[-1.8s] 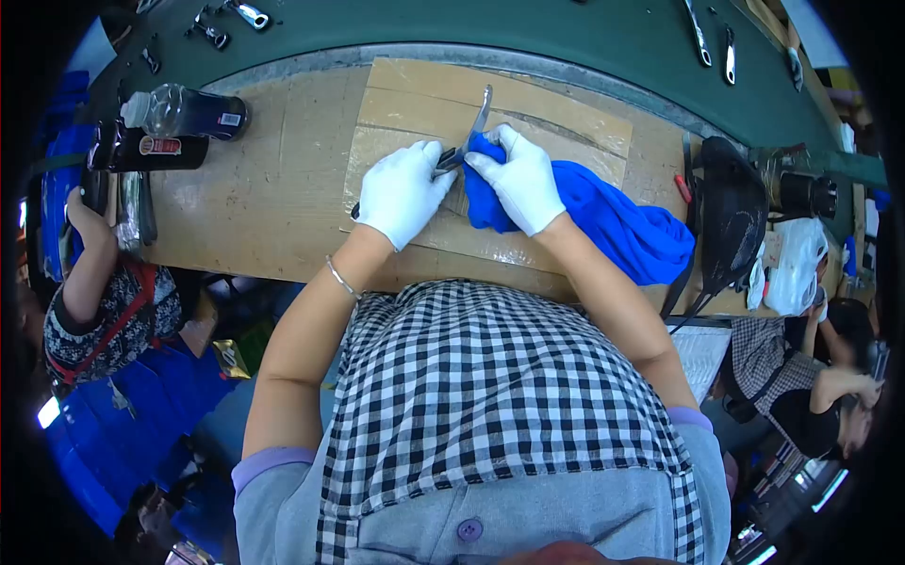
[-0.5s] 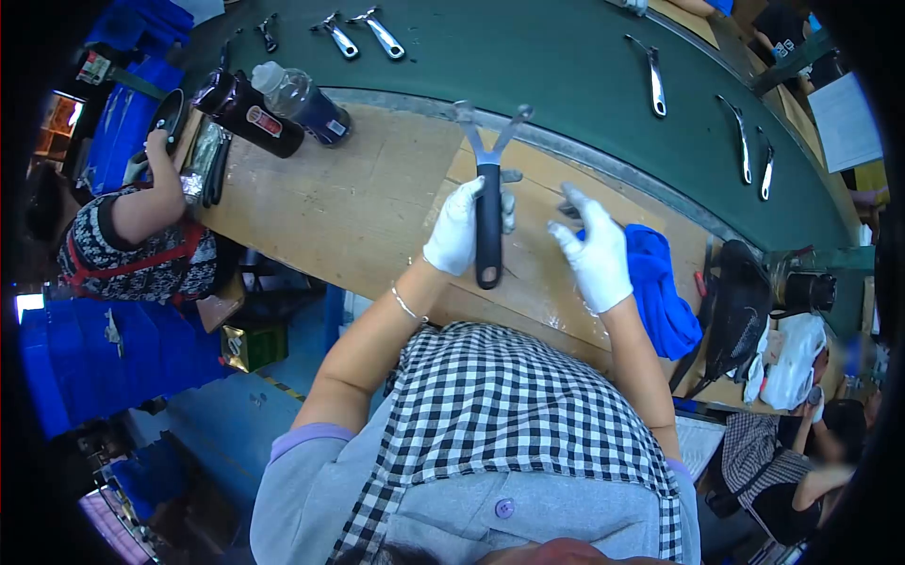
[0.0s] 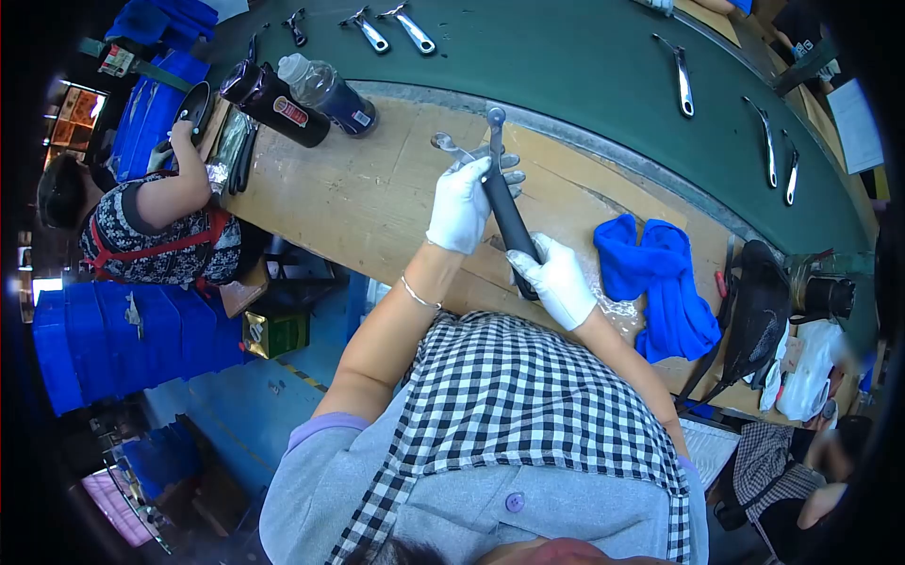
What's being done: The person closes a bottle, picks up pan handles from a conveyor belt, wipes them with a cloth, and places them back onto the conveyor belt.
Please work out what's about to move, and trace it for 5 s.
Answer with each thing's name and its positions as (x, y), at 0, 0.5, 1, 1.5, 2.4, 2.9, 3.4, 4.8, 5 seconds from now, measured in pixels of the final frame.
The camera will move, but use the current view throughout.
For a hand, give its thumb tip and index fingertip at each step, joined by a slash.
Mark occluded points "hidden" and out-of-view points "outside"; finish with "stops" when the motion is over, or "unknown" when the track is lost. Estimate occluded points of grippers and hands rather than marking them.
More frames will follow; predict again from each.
blue cloth: (659, 282) (659, 282) (659, 282) (659, 282) (640, 286) (643, 279) (621, 252) (588, 266) (626, 274)
forked chrome and black pan handle: (503, 209) (497, 224) (488, 219) (565, 163) (696, 121) stops
left hand: (488, 159)/(502, 147) (486, 170)/(489, 166) (485, 177)/(488, 171) (495, 182)/(502, 171) (501, 201)/(513, 191) (505, 205)/(513, 190) (542, 189)/(543, 193) (533, 177)/(545, 181) (535, 176)/(546, 179)
right hand: (510, 255)/(515, 260) (504, 268)/(515, 270) (501, 269)/(511, 274) (576, 203)/(572, 207) (615, 278)/(628, 230) (617, 226)/(628, 204) (614, 223)/(621, 211) (602, 209)/(607, 244) (612, 218)/(622, 213)

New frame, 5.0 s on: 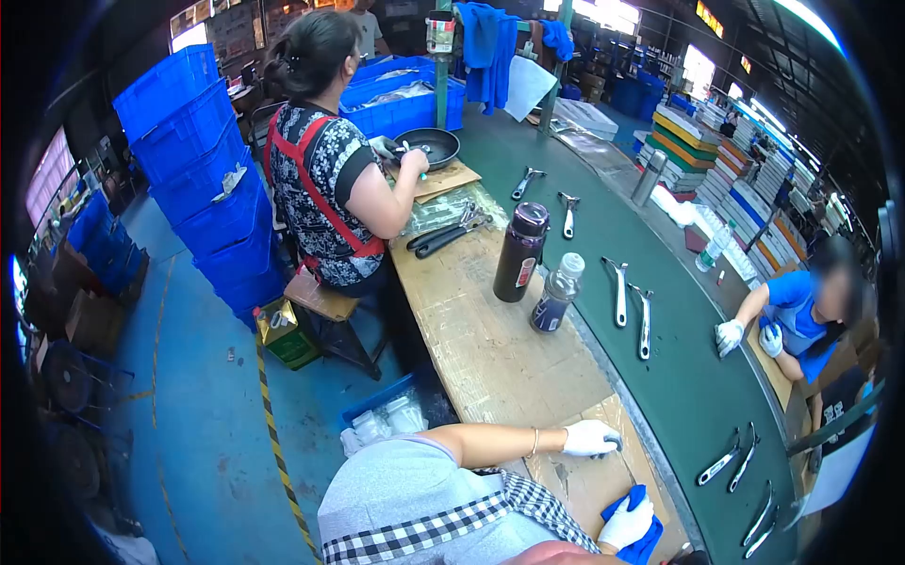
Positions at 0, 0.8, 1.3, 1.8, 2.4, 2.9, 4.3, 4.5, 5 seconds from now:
blue cloth: (635, 528) (644, 546) (645, 551) (654, 551) (648, 549) (643, 545) (644, 544) (643, 542) (650, 538)
forked chrome and black pan handle: (645, 325) (645, 325) (645, 325) (668, 343) (659, 424) (612, 481) (607, 480) stops
left hand: (617, 447)/(617, 451) (620, 447)/(610, 446) (626, 431)/(615, 440) (669, 357)/(662, 341) (633, 451)/(638, 438) (592, 493)/(613, 475) (597, 477)/(614, 467) (597, 477)/(615, 466) (599, 474)/(605, 469)

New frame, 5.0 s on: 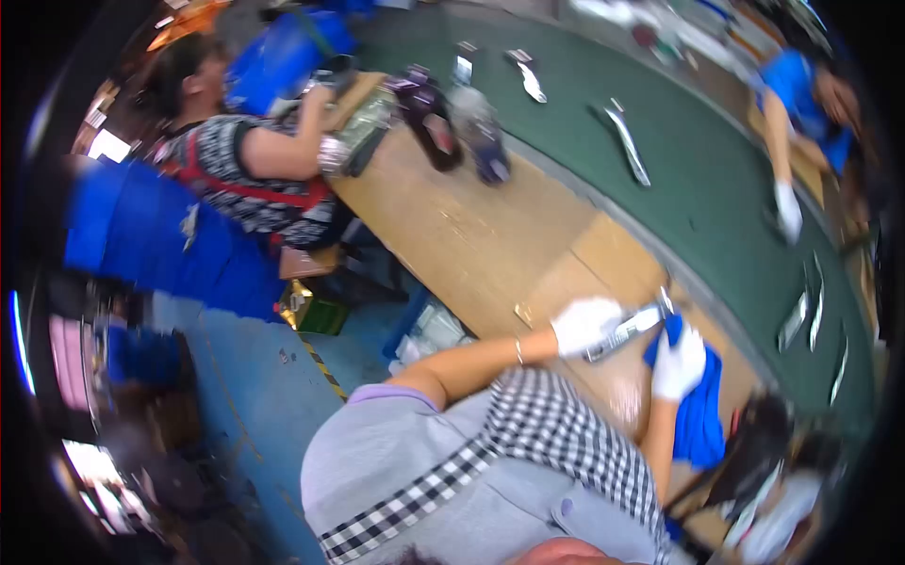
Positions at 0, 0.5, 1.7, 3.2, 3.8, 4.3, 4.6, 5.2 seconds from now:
blue cloth: (696, 403) (701, 409) (706, 385) (697, 388) (701, 408) (703, 407) (713, 403) (709, 396)
forked chrome and black pan handle: (629, 328) (634, 327) (648, 320) (629, 334) (648, 324) (616, 324) stops
left hand: (622, 324)/(631, 315) (616, 312)/(632, 304) (631, 348)/(641, 312) (675, 292)/(660, 297) (651, 338)/(643, 325) (636, 317)/(640, 327) (637, 315)/(639, 327) (639, 321)/(633, 332)
right hand: (670, 331)/(684, 322) (668, 336)/(684, 324) (702, 274)/(714, 278) (672, 312)/(680, 312) (661, 341)/(669, 337) (644, 361)/(664, 336) (666, 314)/(674, 297) (662, 323)/(662, 316)

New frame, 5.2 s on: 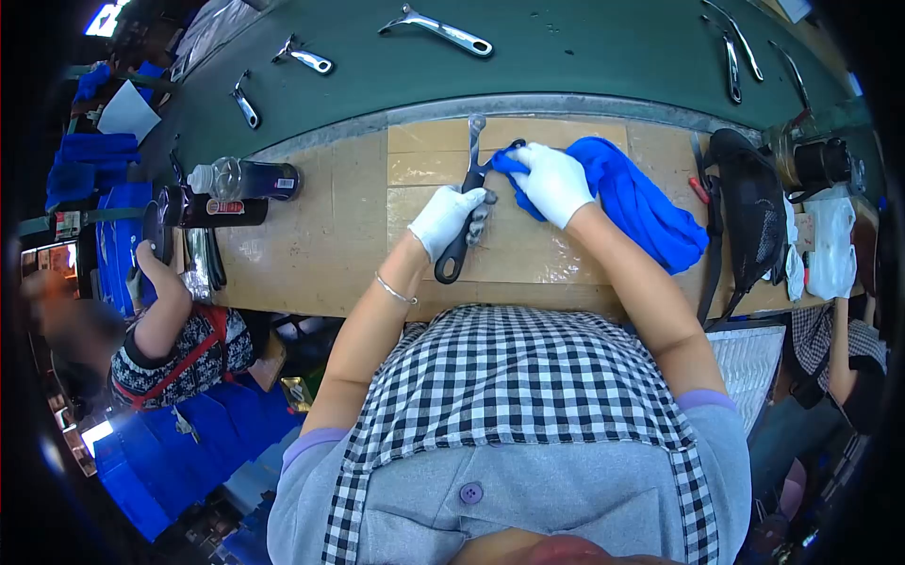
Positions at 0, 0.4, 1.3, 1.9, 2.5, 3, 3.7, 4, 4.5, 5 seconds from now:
blue cloth: (629, 201) (634, 208) (621, 204) (650, 212) (650, 213) (625, 195) (619, 176) stops
forked chrome and black pan handle: (464, 212) (476, 194) (470, 194) (493, 118) (582, 29) stops
forked chrome and black pan handle: (448, 32) (448, 32) (448, 32) (448, 32) (488, 100) (498, 206) (509, 184) (509, 188) (510, 182) (507, 202)
left hand: (491, 190)/(499, 202) (493, 196)/(486, 205) (489, 199)/(471, 193) (529, 93)/(516, 92) (509, 143)/(497, 124) (519, 233)/(498, 190) (517, 230)/(498, 194) (511, 235)/(496, 191) (516, 231)/(497, 192) (493, 212)/(495, 193)
right hand: (517, 171)/(513, 164) (529, 156)/(530, 145) (510, 174)/(493, 153) (568, 187)/(568, 167) (563, 190)/(569, 172) (506, 171)/(522, 152) (571, 68)/(585, 67) outside outside (610, 107)/(616, 103)

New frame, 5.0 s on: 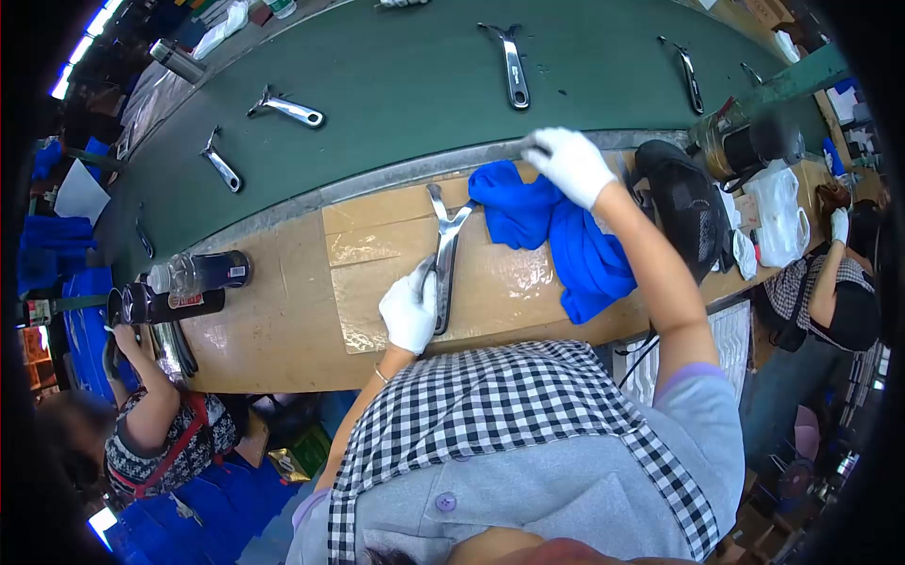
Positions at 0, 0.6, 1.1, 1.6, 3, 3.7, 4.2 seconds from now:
blue cloth: (559, 233) (560, 252) (552, 239) (568, 246) (572, 256) (580, 242) (580, 246)
forked chrome and black pan handle: (444, 266) (438, 263) (411, 294) (411, 286) (428, 296) (440, 103) (440, 103)
forked chrome and black pan handle: (291, 109) (291, 109) (291, 109) (291, 109) hidden (332, 88) (388, 161)
left hand: (434, 275)/(433, 257) (453, 283)/(429, 243) (429, 271)/(443, 269) (430, 271)/(440, 275) (439, 288)/(424, 283) (406, 85)/(380, 72) (412, 212)/(402, 201)
right hand: (529, 154)/(535, 147) (519, 242)/(514, 213) (435, 244)/(423, 227) (463, 234)/(458, 228) (476, 239)/(451, 231) (502, 239)/(505, 220) (499, 241)/(504, 220)

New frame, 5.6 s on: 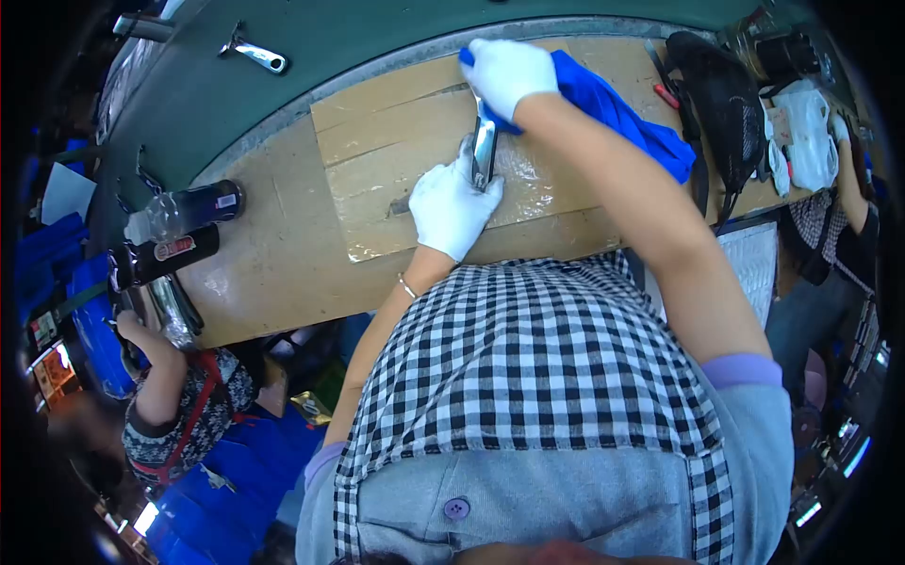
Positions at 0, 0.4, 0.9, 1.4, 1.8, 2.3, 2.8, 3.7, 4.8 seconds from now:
blue cloth: (608, 113) (615, 138) (629, 129) (599, 129) (631, 133) (603, 146) (620, 108) (616, 148) (598, 119)
forked chrome and black pan handle: (484, 145) (488, 139) (444, 165) (442, 169) (431, 136) (446, 140) (431, 123) stops
left hand: (497, 180)/(470, 142) (502, 179)/(463, 130) (449, 153)/(472, 150) (458, 151)/(466, 159) (441, 152)/(418, 154) (449, 154)/(429, 151) (445, 131)/(424, 138) (450, 137)/(431, 144) (452, 141)/(432, 151)
right hand: (469, 61)/(483, 65) (523, 83)/(548, 73) (541, 122)/(527, 103) (459, 123)/(436, 108) (534, 79)/(530, 63) (485, 108)/(474, 115) (544, 15)/(545, 0) (528, 62)/(517, 48) (472, 112)/(471, 102)

